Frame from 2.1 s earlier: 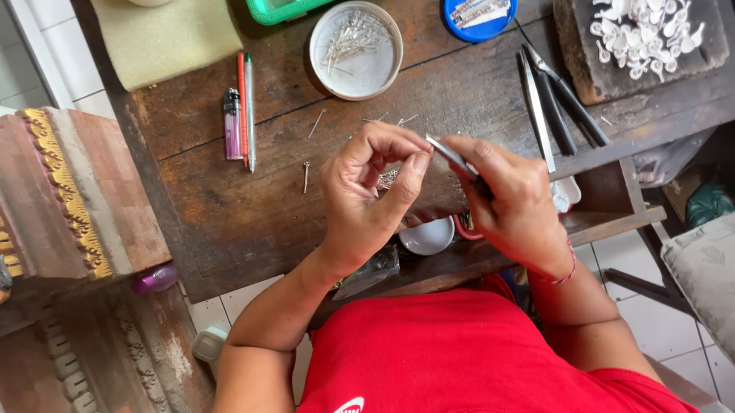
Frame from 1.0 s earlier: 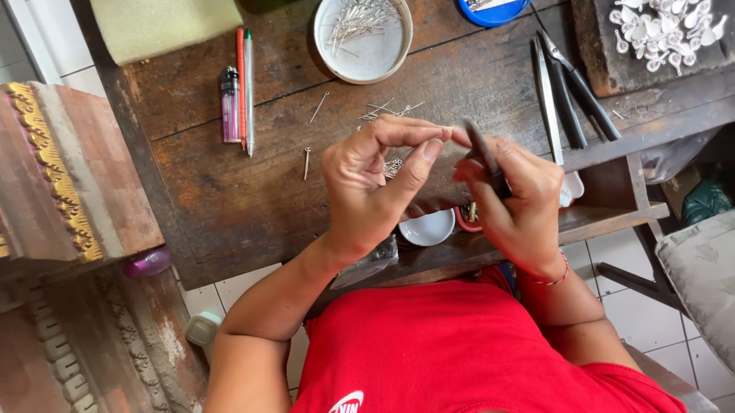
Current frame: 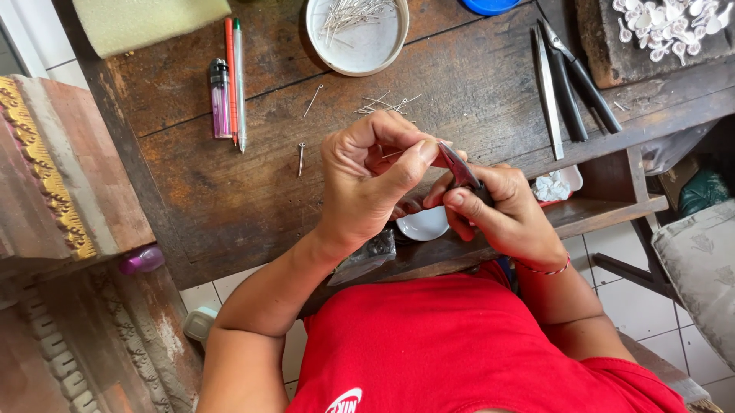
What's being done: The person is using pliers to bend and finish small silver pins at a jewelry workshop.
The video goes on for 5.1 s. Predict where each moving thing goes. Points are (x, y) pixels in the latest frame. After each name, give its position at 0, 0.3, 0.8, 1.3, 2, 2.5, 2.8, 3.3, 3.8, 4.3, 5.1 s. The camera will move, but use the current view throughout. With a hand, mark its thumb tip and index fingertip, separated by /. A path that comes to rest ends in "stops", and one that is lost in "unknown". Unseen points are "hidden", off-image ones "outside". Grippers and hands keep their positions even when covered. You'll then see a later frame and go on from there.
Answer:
black-handled needle-nose pliers: (466, 179) (479, 182) (469, 172) (490, 188) (471, 186) (474, 177) (465, 178) (481, 172) (483, 175) (485, 179) (488, 182)
thin silver pin: (408, 150) (416, 151) (429, 141) (427, 161) (442, 156) (432, 150) (436, 150) (437, 140) (436, 142) (435, 148) (440, 160)
left hand: (431, 143)/(420, 153) (434, 149)/(431, 156) (436, 149)/(431, 156) (446, 162)/(444, 164) (447, 165)/(444, 164) (436, 154)/(434, 158) (440, 157)/(432, 160) (439, 148)/(439, 148) (438, 148)/(434, 152) (438, 154)/(432, 156) (442, 167)/(441, 165)
right hand: (447, 194)/(431, 206) (455, 191)/(443, 150) (468, 164)/(461, 142) (466, 199)/(446, 203) (453, 179)/(452, 177) (473, 160)/(463, 152) (470, 168)/(462, 152) (465, 170)/(451, 150) (467, 171)/(448, 151) (465, 174)/(460, 166) (467, 194)/(463, 203)

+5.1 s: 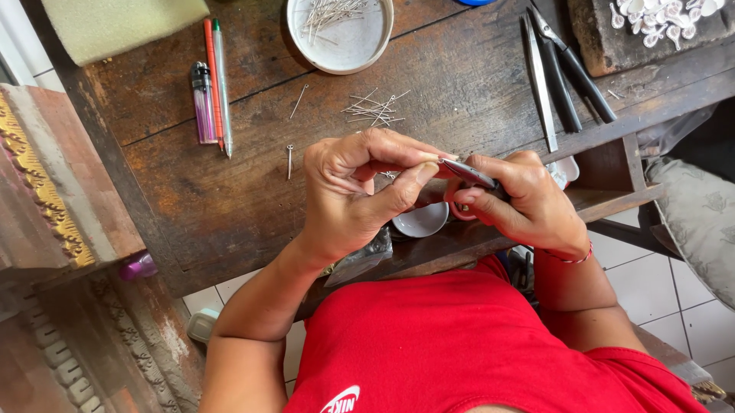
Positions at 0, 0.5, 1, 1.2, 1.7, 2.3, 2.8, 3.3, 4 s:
black-handled needle-nose pliers: (480, 180) (474, 184) (473, 162) (470, 163) (468, 164) (459, 163) (461, 171) (451, 171) (455, 163)
thin silver pin: (427, 162) (426, 159) (419, 137) (420, 136) (409, 142) (405, 145) (405, 148) (406, 144) (405, 135)
left hand: (430, 168)/(428, 166) (430, 169)/(431, 166) (414, 144)/(414, 141) (415, 144)/(419, 142) (408, 149)/(407, 147) (409, 151)/(408, 154) (411, 157)/(407, 159) (410, 153)/(407, 154) (408, 143)/(410, 144)
right hand: (458, 194)/(456, 202) (445, 186)/(466, 198) (451, 162)/(438, 136) (450, 162)/(447, 142) (476, 145)/(443, 122) (481, 146)/(436, 123) (470, 166)/(430, 143) (461, 166)/(435, 140) (440, 158)/(432, 138)

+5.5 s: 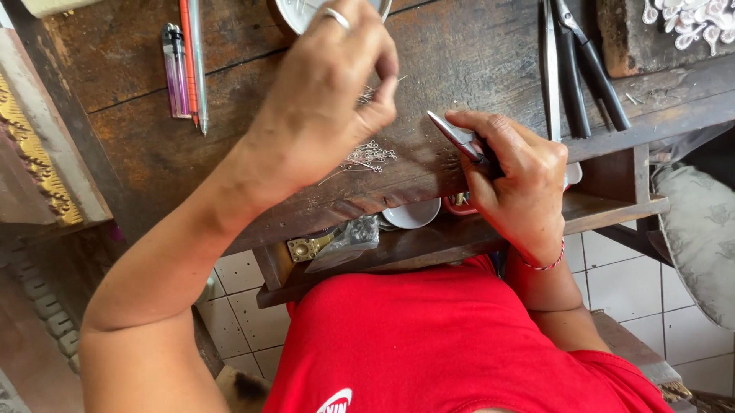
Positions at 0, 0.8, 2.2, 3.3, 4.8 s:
black-handled needle-nose pliers: (475, 150) (467, 164) (466, 180) (445, 183) (470, 201)
thin silver pin: hidden (389, 121) (393, 147) (377, 151) (409, 182)
left hand: (383, 80)/(385, 71) (387, 125)/(350, 107) (402, 166)/(398, 159) (402, 146)/(385, 164) (415, 188)/(404, 194)
right hand: (482, 146)/(452, 119) (444, 150)/(434, 122) (431, 181)/(417, 178) (420, 199)/(404, 202) (446, 220)/(417, 183)

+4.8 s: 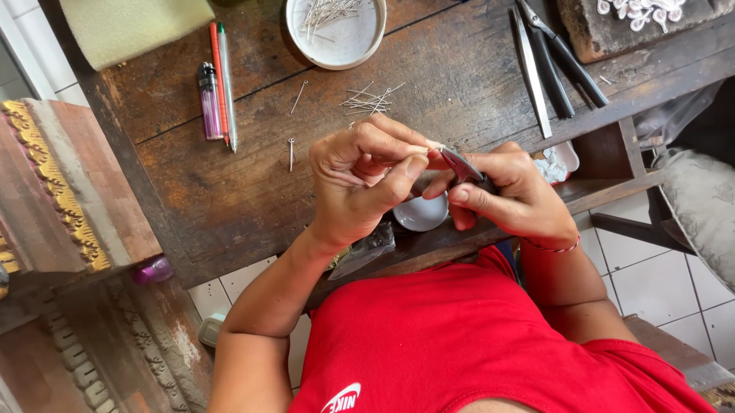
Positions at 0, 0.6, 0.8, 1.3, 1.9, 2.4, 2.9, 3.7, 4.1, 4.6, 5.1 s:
black-handled needle-nose pliers: (472, 174) (469, 172) (467, 175) (459, 179) (458, 154) (454, 154) (474, 153) (465, 145) (458, 141) stops
thin silver pin: (416, 154) (424, 143) (421, 146) (419, 149) (415, 127) (407, 119) (423, 140) (408, 134) (382, 120) hidden hidden
left hand: (421, 160)/(412, 163) (427, 148)/(430, 144) (422, 149)/(423, 148) (420, 154)/(416, 159) (414, 138)/(413, 131) (411, 134)/(415, 130) (422, 146)/(421, 143) (406, 138)/(407, 137) (376, 125)/(380, 123) (380, 111)/(363, 102) (370, 104)/(372, 105)
right hand: (452, 193)/(423, 167) (442, 173)/(458, 185) (439, 180)/(428, 181) (436, 178)/(442, 187) (439, 163)/(425, 141) (439, 161)/(432, 148) (475, 139)/(449, 115) (470, 140)/(438, 110) (478, 131)/(438, 111) stops

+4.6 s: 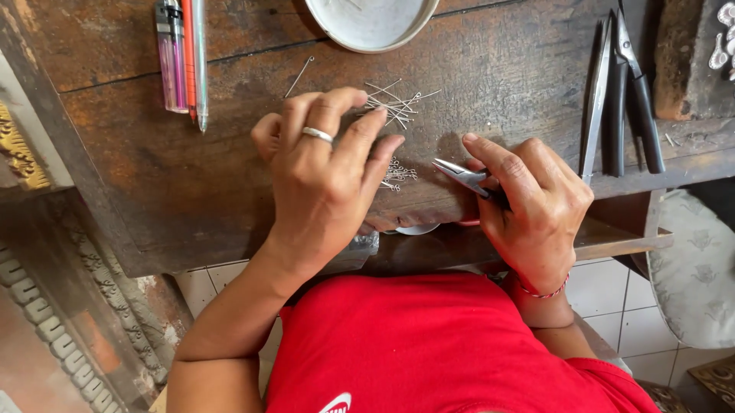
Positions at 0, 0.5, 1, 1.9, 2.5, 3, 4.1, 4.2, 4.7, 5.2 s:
black-handled needle-nose pliers: (480, 185) (479, 182) (475, 178) (485, 179) (486, 182) (487, 178) (480, 211) (479, 211) (620, 198) (496, 224)
thin silver pin: hidden hidden hidden hidden hidden hidden (412, 196) (416, 195) (439, 213) (464, 234)
small bunch of loose silver pins: (394, 106) (394, 106) (394, 106) (393, 108) (392, 84) (384, 83) stops
left hand: (400, 129)/(381, 115) (389, 117)/(392, 123) (350, 132)/(347, 145) (386, 125)/(366, 85) (389, 87)/(365, 97) (401, 129)/(397, 142) (418, 200)/(411, 210) (417, 202)/(413, 209) (410, 180)/(396, 200) (469, 246)/(465, 232)
right hand: (504, 168)/(470, 140) (506, 175)/(473, 140) (504, 179)/(470, 145) (508, 180)/(481, 145) (508, 176)/(482, 142) (502, 176)/(481, 142) (458, 196)/(449, 155) (462, 196)/(446, 159) (635, 172)/(619, 148) (481, 213)/(473, 187)

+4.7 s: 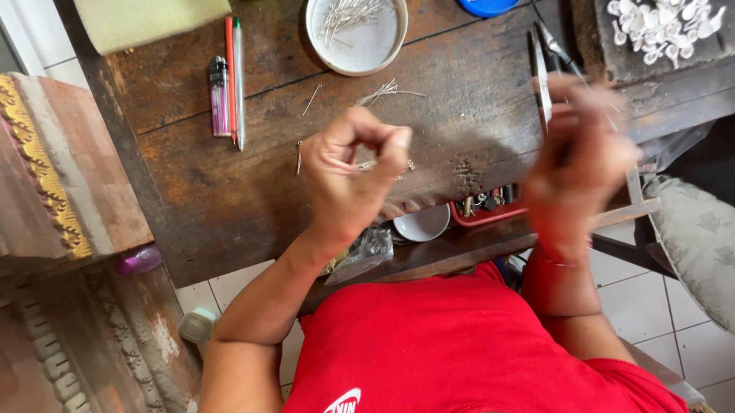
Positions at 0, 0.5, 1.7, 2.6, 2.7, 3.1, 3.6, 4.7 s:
black-handled needle-nose pliers: (571, 128) (482, 172) (463, 185) (460, 180) (457, 175) (470, 188) (472, 192) (481, 173)
thin silver pin: (428, 147) (449, 155) (409, 152) (426, 147) (427, 144) (424, 163) (427, 165) (441, 147)
left hand: (404, 134)/(396, 150) (455, 165)/(449, 152) (428, 155)/(431, 156) (429, 159)/(423, 163) (430, 153)/(425, 160) (437, 160)/(435, 164) (438, 161)/(441, 164) (434, 153)/(439, 148)
right hand: (576, 108)/(555, 88) (468, 166)/(456, 145) (457, 206)/(437, 223) (448, 172)/(446, 156) (455, 165)/(452, 151) (452, 203)/(430, 207) (446, 193)/(438, 188) (473, 176)/(456, 145)

